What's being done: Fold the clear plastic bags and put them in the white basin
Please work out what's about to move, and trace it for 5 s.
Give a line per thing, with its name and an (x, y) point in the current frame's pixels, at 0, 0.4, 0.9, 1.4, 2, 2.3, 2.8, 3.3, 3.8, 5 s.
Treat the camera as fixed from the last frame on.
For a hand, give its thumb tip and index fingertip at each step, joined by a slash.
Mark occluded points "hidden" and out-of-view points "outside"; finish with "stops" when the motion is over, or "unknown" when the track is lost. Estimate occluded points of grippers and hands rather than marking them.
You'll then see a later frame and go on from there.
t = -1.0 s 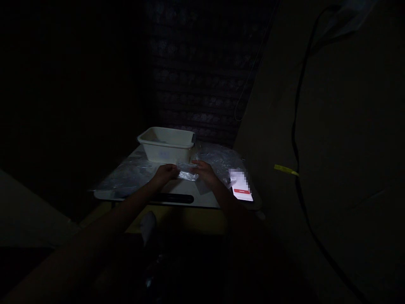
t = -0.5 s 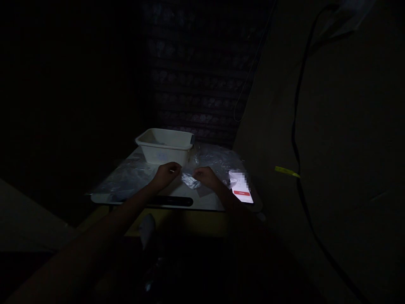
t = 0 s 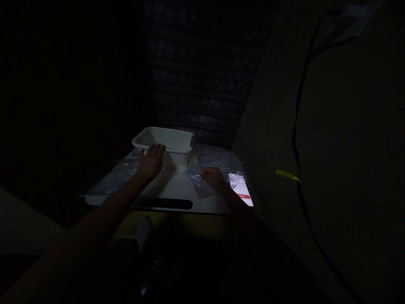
white plastic basin: (164, 146) (158, 146) (157, 152) (157, 153) (158, 145) (161, 145) (164, 146) stops
small folded clear plastic bag: (198, 178) (196, 169) (173, 163) hidden hidden hidden hidden hidden hidden hidden
clear plastic bag: hidden hidden hidden hidden hidden hidden (220, 184) (217, 183) (207, 178) (199, 178)
left hand: (161, 160)/(166, 147) (156, 167)/(161, 164) (156, 178)/(161, 175) (157, 179)/(161, 175) (158, 166)/(164, 160) (164, 164)/(165, 149) (169, 162)/(165, 144) (188, 171)/(186, 167) (198, 174)/(197, 173) (182, 172)/(185, 162)
right hand: (201, 175)/(202, 178) (201, 161)/(201, 161) (175, 153)/(173, 151) unknown

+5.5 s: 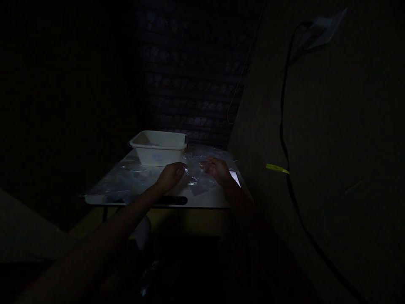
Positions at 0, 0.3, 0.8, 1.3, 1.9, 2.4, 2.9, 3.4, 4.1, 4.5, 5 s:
clear plastic bag: (195, 176) (183, 176) (185, 183) (187, 183) (188, 180) (182, 187) (181, 188) (189, 187) (187, 187) (181, 188) (180, 189)
left hand: (186, 171)/(190, 170) (176, 159)/(182, 164) (172, 170)/(173, 172) (176, 167)/(174, 169) (172, 178)/(170, 179) (164, 186)/(166, 187) (166, 174)/(167, 169) (189, 201)/(188, 192) (197, 219)/(198, 215) (197, 221)/(194, 220) (194, 202)/(193, 196)
right hand: (209, 161)/(207, 158) (199, 168)/(204, 155) (203, 167)/(205, 169) (204, 166)/(206, 168) (210, 180)/(205, 179) (209, 191)/(203, 192) (206, 188)/(203, 188) (209, 177)/(209, 172) (206, 172)/(204, 168) (194, 173)/(192, 169) (191, 173)/(188, 174)

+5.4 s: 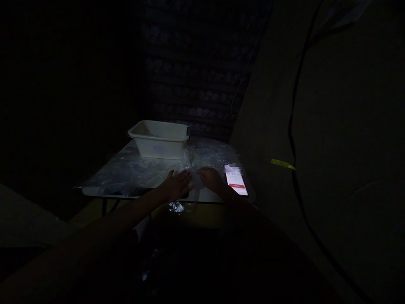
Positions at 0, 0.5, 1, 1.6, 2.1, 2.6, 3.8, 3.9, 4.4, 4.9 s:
clear plastic bag: (182, 182) (181, 183) (180, 183) (179, 183) (180, 184) (173, 183) stops
left hand: (191, 188)/(193, 178) (191, 185)/(192, 179) (191, 185)/(192, 180) (191, 186)/(192, 180) (176, 173)/(175, 172) (157, 166)/(159, 173) (169, 169)/(170, 174) (169, 170)/(169, 176) (167, 171)/(167, 178) (165, 166)/(162, 172)
right hand: (202, 176)/(195, 174) (205, 191)/(194, 188) (198, 209)/(193, 191) (195, 214)/(190, 212) (204, 197)/(196, 193) (178, 187)/(174, 186) (174, 190)/(172, 188) (174, 191)/(172, 187) (172, 190)/(170, 186) (169, 191)/(168, 185)

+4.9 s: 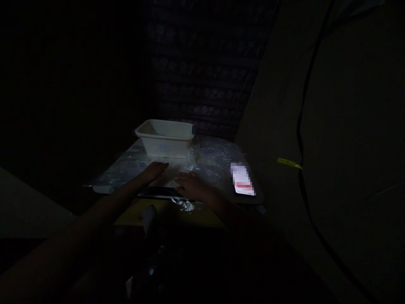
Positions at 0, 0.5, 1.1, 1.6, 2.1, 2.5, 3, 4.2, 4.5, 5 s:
left hand: (171, 164)/(169, 171) (170, 164)/(168, 167) (168, 163)/(168, 167) (170, 164)/(171, 166) (176, 167)/(178, 168) (175, 168)/(176, 170) (173, 184)/(176, 176) (174, 184)/(175, 175) (174, 183)/(175, 172) (164, 200)/(176, 186)
right hand: (176, 189)/(174, 183) (169, 190)/(167, 183) (167, 191)/(163, 186) (170, 191)/(169, 183) (174, 190)/(173, 183) (187, 183)/(185, 179) (190, 176)/(190, 176) (179, 184)/(181, 173) (187, 179)/(190, 169) (207, 202)/(199, 186)

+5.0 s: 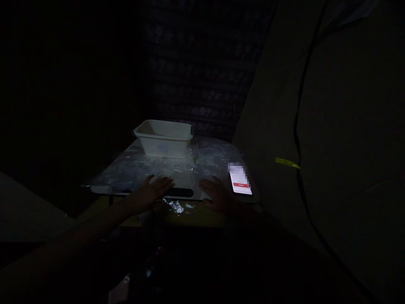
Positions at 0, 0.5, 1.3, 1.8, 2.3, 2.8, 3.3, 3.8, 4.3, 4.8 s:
clear plastic bag: (180, 185) (182, 184) (183, 183) (183, 175) stops
left hand: (162, 200)/(174, 186) (167, 196)/(175, 183) (169, 184)/(172, 185) (169, 182)/(169, 186) (169, 180)/(170, 177) (169, 179)/(167, 171) (169, 184)/(166, 176) (169, 184)/(166, 178) (170, 185)/(166, 178) (169, 180)/(170, 171)
right hand: (205, 202)/(197, 186) (198, 194)/(192, 192) (204, 185)/(196, 184) (201, 181)/(201, 186) (201, 182)/(201, 176) stops

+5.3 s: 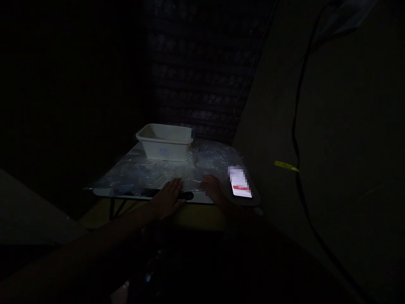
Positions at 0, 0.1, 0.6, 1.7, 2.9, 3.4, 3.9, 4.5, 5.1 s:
clear plastic bag: (185, 178) (185, 179) (184, 178) (183, 178) (187, 178) (191, 176) (177, 174) (183, 183) (184, 179)
left hand: (185, 201)/(183, 184) (184, 201)/(182, 185) (185, 187)/(184, 175) (181, 184)/(179, 174) (179, 195)/(181, 196) (181, 184)/(182, 185) unknown
right hand: (201, 185)/(201, 177) (203, 183)/(203, 176) (186, 178)/(184, 172) (184, 183)/(189, 173) (197, 171)/(195, 163) (203, 165)/(199, 160) (200, 166)/(187, 172) (197, 178)/(193, 178) (199, 177)/(197, 176)

